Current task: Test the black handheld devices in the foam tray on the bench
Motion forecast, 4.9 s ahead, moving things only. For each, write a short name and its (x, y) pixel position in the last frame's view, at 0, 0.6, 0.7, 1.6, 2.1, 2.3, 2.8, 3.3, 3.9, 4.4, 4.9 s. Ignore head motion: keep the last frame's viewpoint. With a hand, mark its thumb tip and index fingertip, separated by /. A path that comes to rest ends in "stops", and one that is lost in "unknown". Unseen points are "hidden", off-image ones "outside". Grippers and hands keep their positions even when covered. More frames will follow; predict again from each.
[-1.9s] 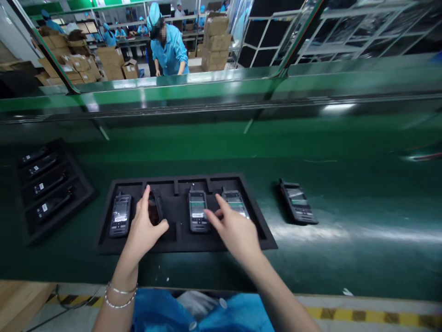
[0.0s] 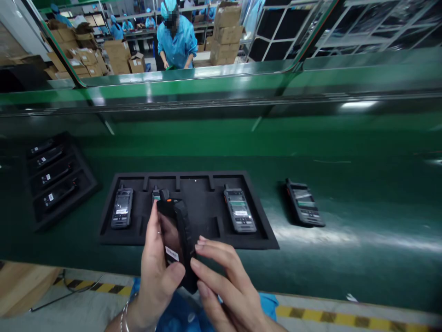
black handheld device: (178, 242) (174, 251) (178, 255) (187, 254) (197, 248) (197, 248) (193, 251) (196, 251) (201, 200) (210, 208) (210, 208)
black handheld device: (240, 210) (240, 210) (240, 210) (240, 210) (240, 210) (240, 210) (240, 210) (240, 210) (242, 207) (237, 233) (208, 258)
left hand: (178, 257)/(157, 203) (174, 251)/(172, 219) (179, 263)/(177, 221) (194, 278)/(185, 223) (201, 283)/(185, 213) (204, 287)/(186, 212) (198, 276)/(192, 215) (201, 280)/(178, 199) (211, 215)/(185, 178) (220, 223)/(202, 195) (189, 227)/(179, 200)
right hand: (207, 279)/(190, 263) (197, 298)/(186, 239) (190, 304)/(186, 238) (189, 294)/(197, 236) (183, 304)/(177, 252) (189, 306)/(180, 254) (185, 302)/(180, 245) (189, 300)/(182, 246) (238, 215)/(253, 200) (227, 243)/(246, 217) (221, 298)/(223, 279)

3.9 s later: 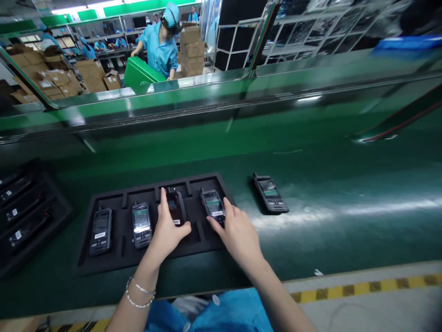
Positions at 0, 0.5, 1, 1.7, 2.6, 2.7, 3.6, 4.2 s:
black handheld device: (214, 207) (199, 236) (164, 267) (152, 270) (156, 271) (156, 272) (165, 268) (170, 266)
left hand: (188, 221)/(161, 189) (189, 228)/(175, 203) (157, 238)/(150, 213) (146, 239)/(139, 219) (141, 245)/(141, 220) (140, 245)/(140, 221) (174, 285)/(150, 219) (178, 292)/(154, 216)
right hand: (214, 216)/(225, 199) (198, 246)/(210, 218) (185, 303)/(185, 284) (180, 285)/(175, 273) (186, 296)/(169, 252) (185, 328)/(164, 252) (173, 315)/(180, 244) (177, 309)/(185, 242)

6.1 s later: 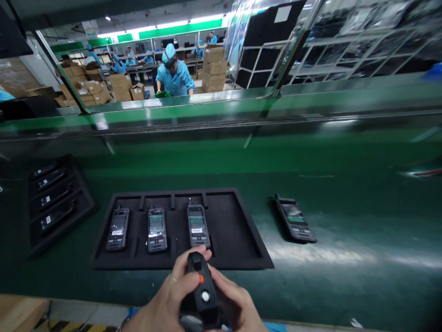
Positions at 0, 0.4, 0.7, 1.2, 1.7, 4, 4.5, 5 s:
black handheld device: (204, 293) (212, 300) (218, 307) (196, 281) (196, 282) hidden hidden (192, 288)

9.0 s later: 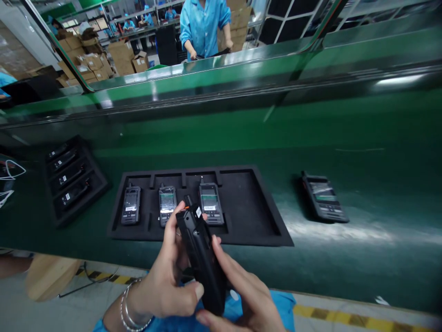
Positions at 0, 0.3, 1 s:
black handheld device: (202, 261) (205, 259) (212, 262)

